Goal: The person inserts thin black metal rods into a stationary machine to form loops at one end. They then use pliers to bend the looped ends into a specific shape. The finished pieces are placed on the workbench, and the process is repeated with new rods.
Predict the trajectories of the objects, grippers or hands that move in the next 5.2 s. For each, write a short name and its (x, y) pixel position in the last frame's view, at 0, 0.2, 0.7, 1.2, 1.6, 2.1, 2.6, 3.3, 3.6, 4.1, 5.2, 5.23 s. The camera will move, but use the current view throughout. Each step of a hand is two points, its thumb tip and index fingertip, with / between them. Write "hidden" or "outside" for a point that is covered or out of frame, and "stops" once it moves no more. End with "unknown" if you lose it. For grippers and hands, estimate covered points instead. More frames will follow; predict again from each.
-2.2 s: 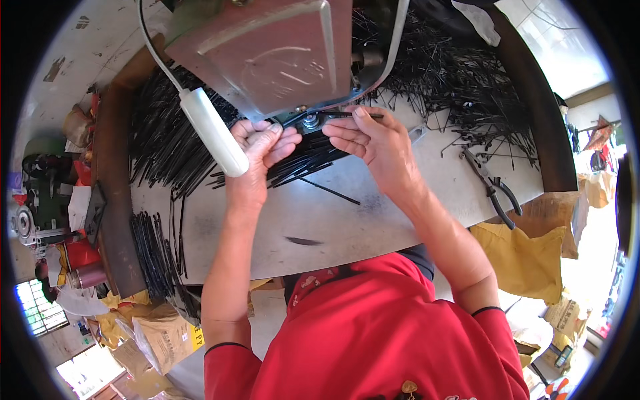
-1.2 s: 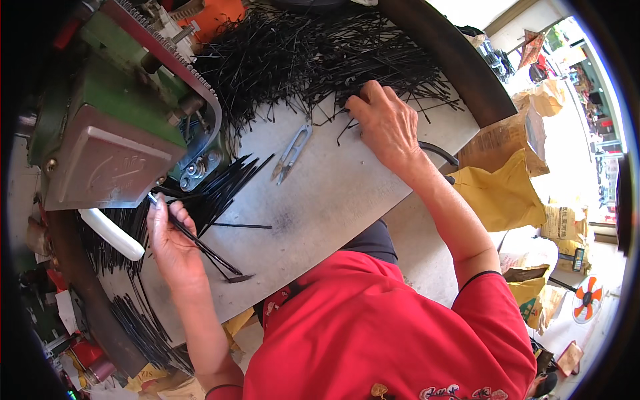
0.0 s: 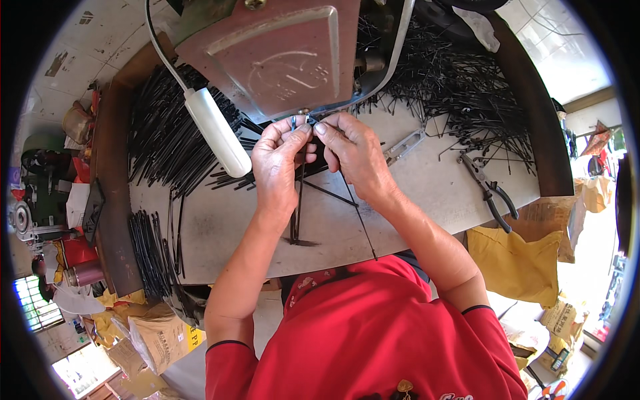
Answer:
folding black metal rib: (298, 190) (299, 190) (293, 191) (322, 197) (319, 196) (329, 184) (325, 189) (170, 247) (174, 244) (183, 239) stops
thin black wire rod: (350, 195) (354, 195) (365, 188) (361, 194) (369, 189) (360, 185) (362, 185) (186, 246) hidden hidden hidden hidden
short black metal strut: (330, 193) (330, 193) (330, 193) (330, 193) (330, 193) (330, 193) (330, 193) (330, 193) (330, 193) (330, 196) (309, 149) (303, 143)
short hooked wire: hidden hidden hidden hidden hidden hidden hidden hidden hidden (396, 109) (340, 213) (339, 215)
left hand: (305, 127)/(305, 121) (306, 126)/(305, 122) (304, 125)/(302, 124) (315, 138)/(305, 144) (316, 139)/(304, 143) (313, 129)/(303, 134) (314, 124)/(298, 133) (156, 212)/(150, 210) (231, 197)/(230, 180) (323, 201)/(319, 198) (311, 161)/(317, 145) (307, 156)/(312, 141)
right hand: (323, 127)/(321, 137) (323, 127)/(318, 136) (317, 124)/(318, 134) (333, 144)/(325, 149) (335, 140)/(328, 149) (327, 130)/(319, 140) (327, 130)/(322, 141) (404, 136)/(406, 133) (402, 108)/(408, 110) (405, 115)/(408, 115) (346, 219)/(335, 204) (345, 211)/(335, 193)

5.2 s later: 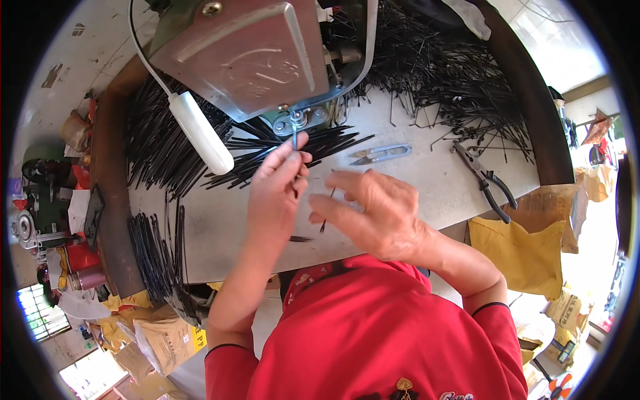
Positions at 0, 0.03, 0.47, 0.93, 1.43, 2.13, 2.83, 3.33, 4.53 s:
short black metal strut: (295, 145) (289, 139) (292, 166) (280, 133) (284, 136) stops
short hooked wire: (328, 208) (326, 210) (321, 162) (311, 129) (308, 130) stops
left hand: (298, 157)/(304, 141) (294, 152)/(300, 137) (284, 162)/(304, 161) (285, 129)/(285, 118) (288, 132)/(287, 118) (289, 132)/(289, 118) (292, 139)/(291, 126) (289, 135)/(288, 122) (290, 133)/(291, 120)
right hand: (335, 214)/(322, 199) (334, 206)/(321, 188) (325, 168)/(326, 165) (321, 139)/(318, 128) (323, 145)/(322, 133) (320, 145)/(318, 131) (319, 148)/(318, 139) (314, 142)/(313, 134) (315, 139)/(315, 131)

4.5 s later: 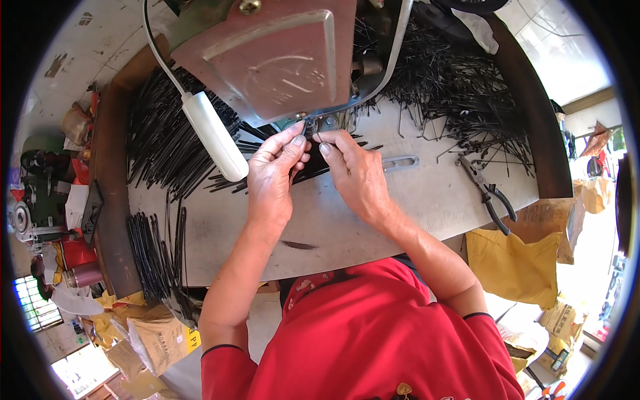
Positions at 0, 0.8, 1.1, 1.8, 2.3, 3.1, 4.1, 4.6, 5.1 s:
short black metal strut: (299, 142) (283, 140) (280, 140) (281, 143) (279, 141) (317, 149) (333, 182) (365, 173) (367, 179)
short hooked wire: (318, 139) (319, 135) (319, 135) (319, 139) (319, 137) (333, 143) hidden hidden hidden
left hand: (300, 138)/(301, 125) (296, 138)/(299, 123) (297, 135)/(297, 123) (296, 138)/(298, 124) (296, 135)/(296, 122) (318, 144)/(317, 139) (168, 311)/(162, 311) (167, 286)/(158, 287) (166, 220)/(161, 213)
right hand: (326, 146)/(325, 138) (328, 144)/(326, 140) (328, 146)/(326, 138) (327, 148)/(325, 142) (326, 146)/(324, 140) (339, 147)/(331, 144) (354, 179)/(343, 176) (386, 164)/(379, 155) (375, 201)/(365, 161)

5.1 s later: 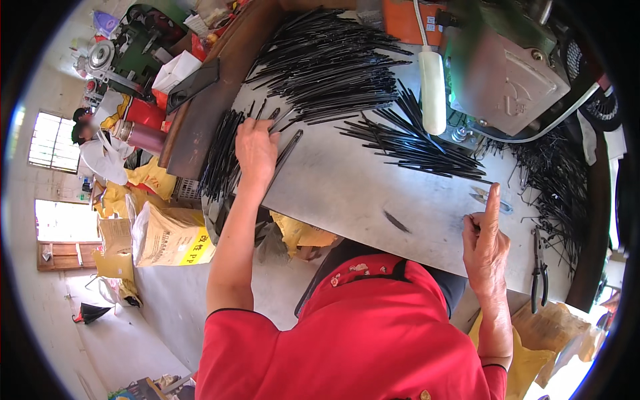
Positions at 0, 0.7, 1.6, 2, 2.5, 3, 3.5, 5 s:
short black metal strut: (474, 202) (475, 209) (472, 211) (477, 214) (477, 204) (463, 166) (464, 165) (453, 151)
short hooked wire: hidden (464, 197) (461, 202) (467, 203) (474, 179) hidden hidden hidden
long black metal rib: hidden hidden hidden hidden (370, 86) (418, 174) (419, 173) (438, 166)
bunch of assembled black ribs: (228, 155) (228, 150) (222, 134) (223, 151) stops
left hand: (271, 133)/(271, 124) (251, 131)/(247, 126) (227, 153)/(222, 131) (366, 111)/(370, 107) (387, 100)/(388, 91) (446, 138)/(446, 126) (449, 137)/(450, 128) (443, 176)/(440, 155)
right hand: (472, 223)/(492, 185) (469, 214)/(484, 169) (467, 216)/(471, 210) (471, 218)/(475, 212) (479, 189)/(469, 186) (468, 148)/(459, 149) (466, 148)/(458, 148) (459, 152)/(453, 150)

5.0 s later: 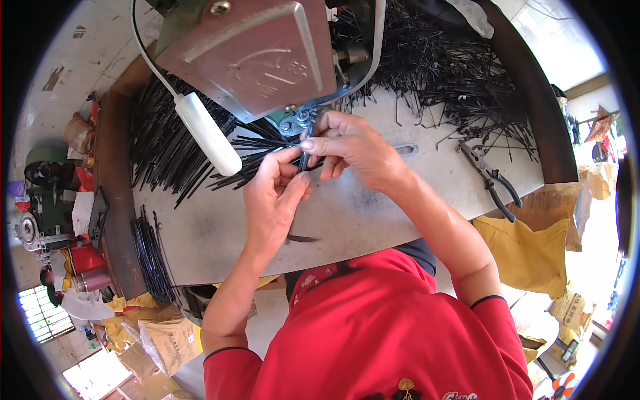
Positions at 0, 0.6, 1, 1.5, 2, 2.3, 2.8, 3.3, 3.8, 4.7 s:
short black metal strut: (308, 140) (336, 111) (333, 111) (316, 115) hidden hidden hidden hidden hidden hidden
long black metal rib: (302, 166) (277, 126) (280, 122) (288, 118) (272, 195) (295, 198) (294, 184) stops
thin black wire rod: hidden hidden hidden hidden (447, 131) (389, 124) (351, 185) stops
left hand: (310, 173)/(300, 151) (268, 127)/(260, 126) (272, 126)/(265, 125) (244, 124)/(252, 119) (249, 135)/(254, 128) (289, 138)/(288, 131) (299, 125)/(297, 119) stops
right hand: (310, 139)/(311, 136) (358, 102)/(344, 105) (353, 102)/(341, 106) (360, 111)/(353, 112) (464, 139)/(458, 128) (401, 135)/(392, 119) (317, 121)/(318, 127) stops

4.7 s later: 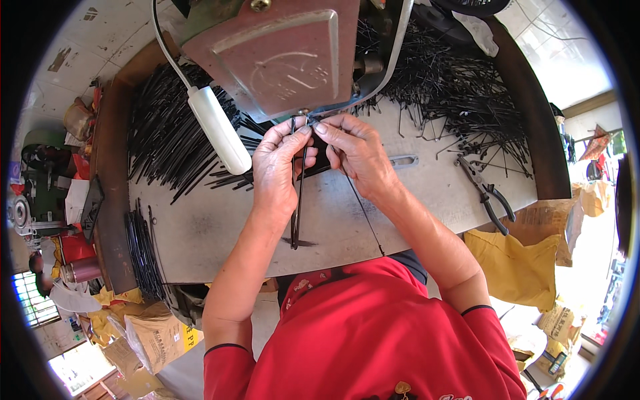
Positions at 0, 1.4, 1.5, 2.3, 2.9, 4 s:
long black metal rib: (297, 188) (288, 187) (292, 188) (321, 199) (323, 190) (321, 187)
thin black wire rod: (354, 190) (381, 176) (382, 175) (361, 193) (361, 187) (359, 186)
left hand: (305, 129)/(303, 122) (304, 125)/(301, 124) (305, 127)/(301, 126) (318, 142)/(304, 146) (313, 135)/(299, 140) (312, 133)/(295, 140)
right hand: (323, 126)/(318, 131) (317, 123)/(320, 131) (317, 124)/(320, 133) (332, 142)/(322, 146) (328, 133)/(317, 136) (326, 130)/(316, 138)

